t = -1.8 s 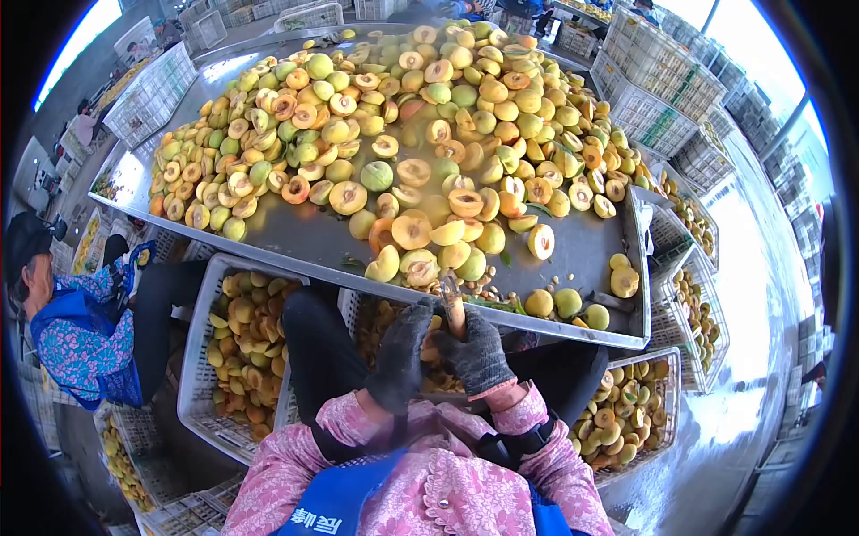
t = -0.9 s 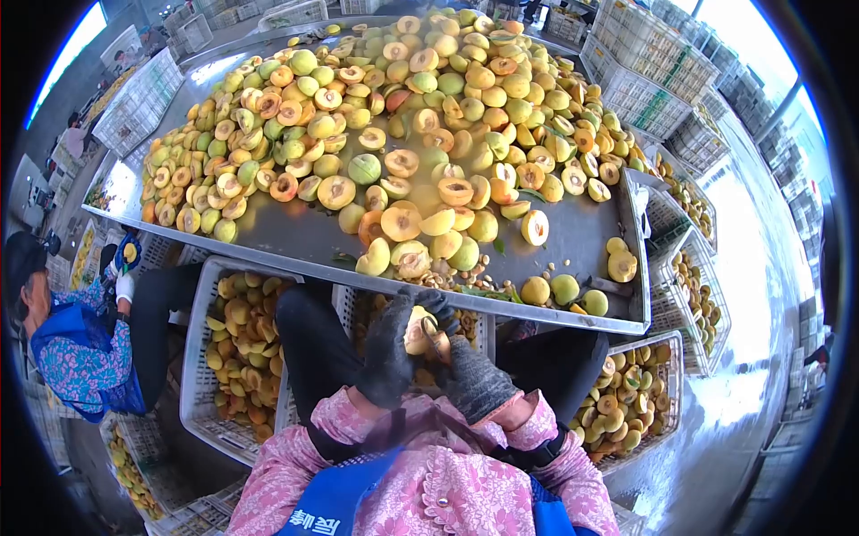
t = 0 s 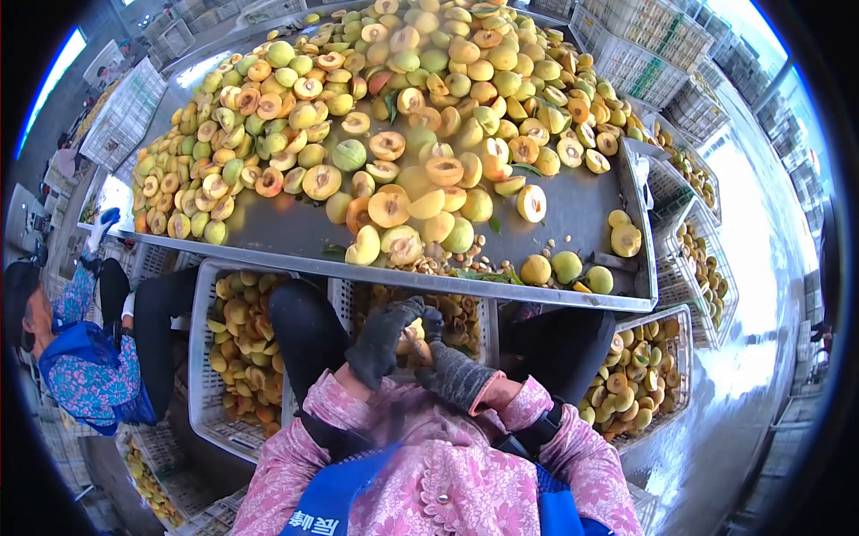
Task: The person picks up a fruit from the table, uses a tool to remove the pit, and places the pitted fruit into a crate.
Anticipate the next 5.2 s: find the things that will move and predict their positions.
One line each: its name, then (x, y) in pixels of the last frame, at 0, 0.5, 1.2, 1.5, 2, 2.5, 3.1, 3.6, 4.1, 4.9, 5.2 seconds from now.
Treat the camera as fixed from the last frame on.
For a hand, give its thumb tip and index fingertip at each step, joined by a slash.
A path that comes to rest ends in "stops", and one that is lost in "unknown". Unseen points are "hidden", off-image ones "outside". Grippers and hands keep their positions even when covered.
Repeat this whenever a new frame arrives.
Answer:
wooden-handled pitting tool: (419, 347) (414, 350) (408, 349) (408, 346) (433, 346) (452, 346) (463, 337) (493, 310) (479, 307) (443, 327) (437, 326)
pale yellow peach half: (413, 331) (408, 335) (405, 330) (405, 326) (269, 319) hidden hidden hidden hidden hidden hidden
large yellow peach half: (364, 245) (364, 245) (364, 245) (364, 245) (364, 245) (376, 246) (388, 243) (412, 279) (435, 315) (418, 318) (416, 317)
left hand: (426, 330)/(432, 314) (421, 334)/(425, 313) (392, 301)/(416, 308) (390, 298)/(413, 302) (267, 301)/(263, 288) (379, 244)/(362, 217) (405, 246)/(371, 220) (421, 272)/(422, 257) (447, 314)/(451, 275) (406, 296)/(428, 279) (399, 296)/(425, 280)
right hand: (417, 372)/(422, 355) (409, 377)/(411, 358) (400, 375)/(400, 376) (407, 369)/(400, 368) (445, 382)/(442, 372) (447, 365)/(456, 354) (456, 357)/(463, 352) (472, 336)/(475, 319) (459, 327)/(472, 293) (440, 356)/(431, 317) (433, 357)/(423, 310)

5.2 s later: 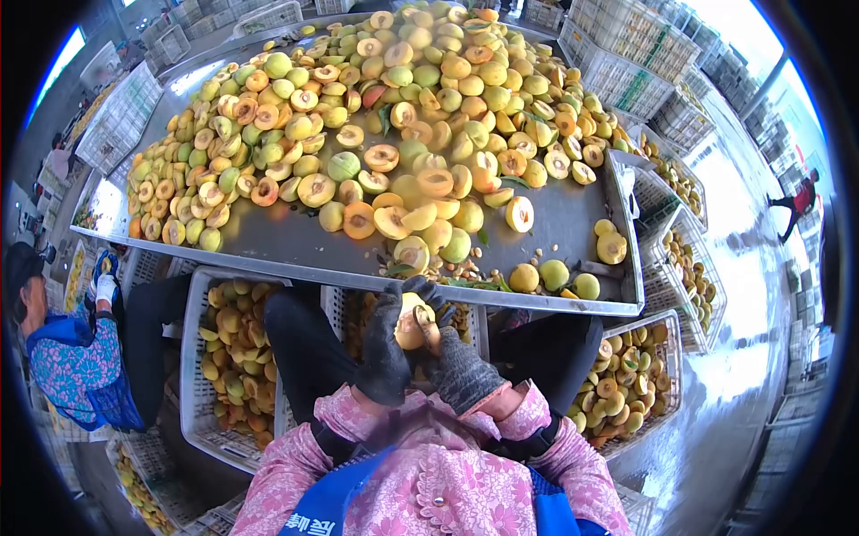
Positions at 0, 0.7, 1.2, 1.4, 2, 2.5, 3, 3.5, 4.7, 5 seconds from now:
wooden-handled pitting tool: (429, 331) (415, 347) (407, 355) (406, 352) (439, 352) (453, 357) (458, 339) (432, 335) (415, 345) (409, 341)
large yellow peach half: (411, 322) (408, 333) (408, 332) (406, 331) (278, 319) hidden hidden hidden hidden hidden
orange peach half: (358, 220) (358, 220) (358, 220) (358, 220) (358, 220) (356, 213) (351, 238) (403, 315) (407, 327) (405, 319)
left hand: (394, 301)/(419, 285) (414, 328)/(414, 310) (403, 322)/(414, 310) (384, 310)/(408, 303) (271, 302)/(284, 290) (357, 216)/(353, 190) (356, 236)/(358, 224) (396, 296)/(411, 276) (396, 309)/(413, 302) (388, 290)/(416, 292)
right hand: (426, 361)/(416, 316) (413, 376)/(417, 362) (408, 392)/(393, 373) (403, 372)/(397, 371) (434, 386)/(431, 378) (439, 377)/(436, 361) (453, 357)/(455, 352) (429, 363)/(428, 356) (414, 374)/(417, 354) (407, 358)/(397, 359)

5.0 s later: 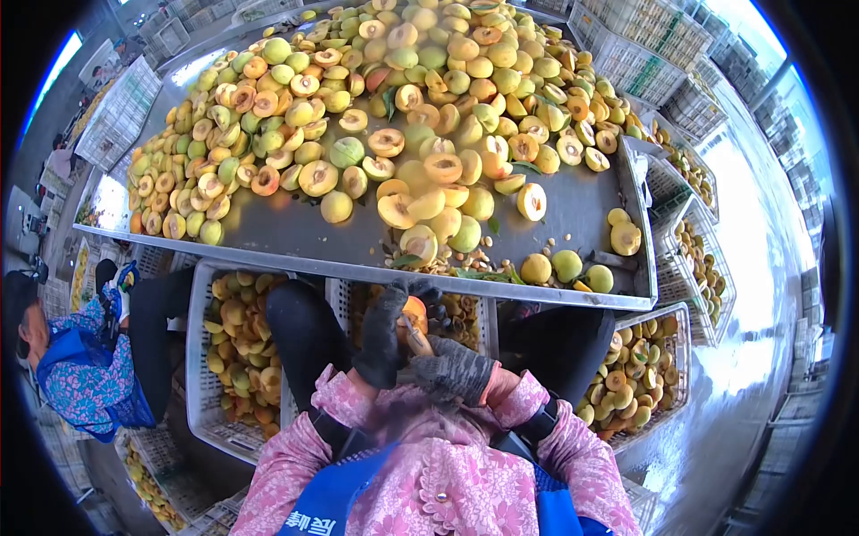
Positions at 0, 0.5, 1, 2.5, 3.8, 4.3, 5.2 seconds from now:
wooden-handled pitting tool: (416, 339) (451, 347) (459, 342) (423, 336) (426, 341) (459, 338) (447, 321)
orange peach half: (412, 316) (318, 322) hidden hidden hidden hidden hidden
wide golden peach half: (396, 210) (396, 210) (397, 206) (407, 327) (414, 327) hidden hidden
small yellow peach half: (393, 190) (393, 190) (393, 190) (393, 190) (393, 190) (393, 190) (392, 271)
left hand: (394, 285)/(423, 287) (320, 307)/(326, 289) (403, 197)/(390, 199) (411, 322)/(412, 297) (414, 309)/(427, 302) (263, 288)/(248, 268) (379, 234)/(417, 231)
right hand: (414, 357)/(404, 357) (444, 367)/(444, 362) (452, 365)/(461, 354) (414, 364)/(416, 349) (428, 358)/(417, 363) (454, 362)/(457, 361) (447, 350)/(448, 344)

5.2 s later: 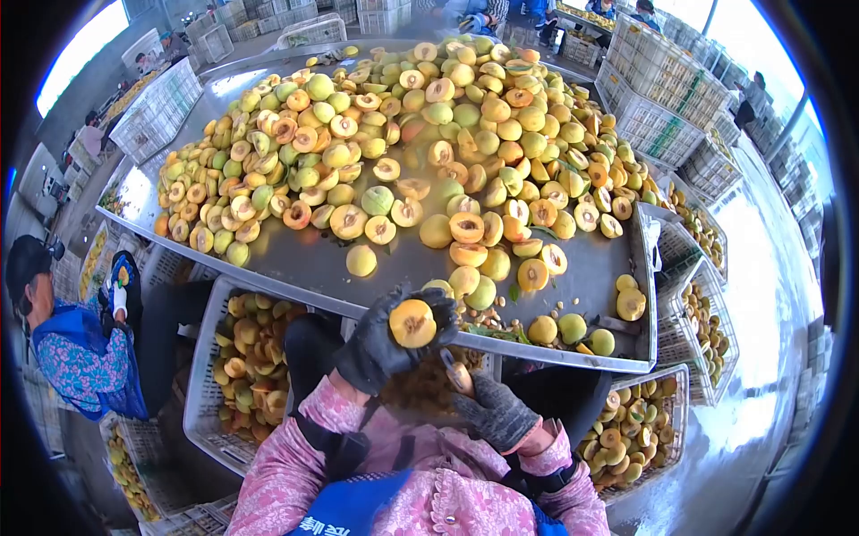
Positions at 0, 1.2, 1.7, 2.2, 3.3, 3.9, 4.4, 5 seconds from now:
wooden-handled pitting tool: (456, 373) (432, 383) (429, 379) (424, 383) (457, 391) (468, 393) (495, 370) (475, 345)
small yellow peach half: (412, 323) (422, 365) (422, 359) (416, 365) (404, 374) hidden hidden hidden
blemished yellow peach half: (436, 293) (436, 293) (436, 293) (436, 293) (436, 293) (436, 293) (422, 299) (443, 357)
left hand: (405, 288)/(439, 290) (427, 362)/(429, 341) (432, 358)/(434, 342) (423, 364)/(423, 348) (417, 373)/(417, 357) (440, 288)/(440, 269) (424, 296)/(429, 275) (444, 360)/(455, 339)
right hand: (454, 398)/(455, 393) (428, 404)/(428, 381) (426, 400)/(427, 369) (424, 405)/(424, 382) (453, 405)/(446, 408) (461, 419)/(462, 406) (475, 389)/(477, 380) (452, 362)/(460, 347)

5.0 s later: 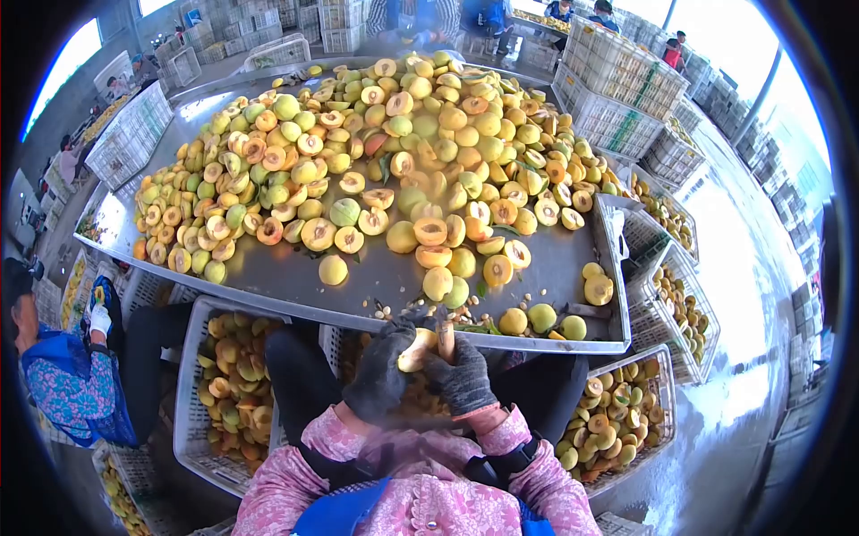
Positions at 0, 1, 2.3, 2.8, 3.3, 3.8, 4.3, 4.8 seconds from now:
wooden-handled pitting tool: (446, 336) (416, 368) (395, 378) (394, 385) (396, 386) (383, 378) (435, 381) (452, 383)
blemished yellow peach half: (416, 350) (389, 359) (388, 360) (390, 370) (393, 373) (390, 365) hidden hidden
left hand: (417, 351)/(425, 331) (387, 346)/(399, 326) (389, 357)/(388, 342) (395, 376)/(393, 353) (397, 379)/(396, 359) (386, 361)/(393, 358) (319, 358)/(309, 343) (446, 262)/(422, 275)
right hand: (426, 354)/(432, 341) (413, 395)/(413, 379) (386, 405)/(379, 382) (381, 409)/(379, 401) (387, 410)/(378, 407) (385, 395)/(378, 399) (429, 395)/(435, 401) (446, 398)/(445, 398)

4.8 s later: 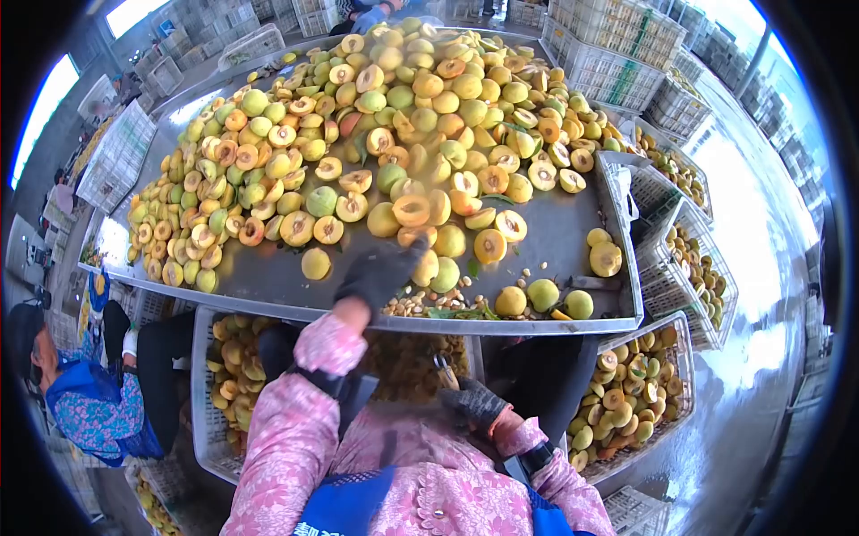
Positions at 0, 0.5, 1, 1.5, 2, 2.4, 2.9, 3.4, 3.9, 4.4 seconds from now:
wooden-handled pitting tool: (446, 374) (467, 348) (465, 325) (453, 330) (427, 360) (438, 357) (431, 341) (427, 372) (426, 360) (410, 364)
round yellow peach half: (424, 267) (411, 289) (433, 337) (430, 338) (412, 338) (406, 344) (414, 367) (405, 353) stops
left hand: (424, 247)/(402, 262) (409, 289)/(417, 271) (429, 330)/(436, 313) (430, 337)/(438, 316) (417, 341)/(414, 316) (414, 347)/(416, 319) (425, 364)/(421, 338) (407, 348)/(411, 324) (401, 341)/(410, 323) (388, 334)/(404, 324)
right hand: (439, 391)/(440, 390) (452, 368)/(452, 363) (437, 344)/(446, 332) (430, 348)/(441, 335) (416, 390)/(419, 375) (424, 383)/(430, 357) (416, 366)/(417, 358) (420, 402)/(426, 384) (412, 387)/(410, 348) (402, 380)/(396, 351)

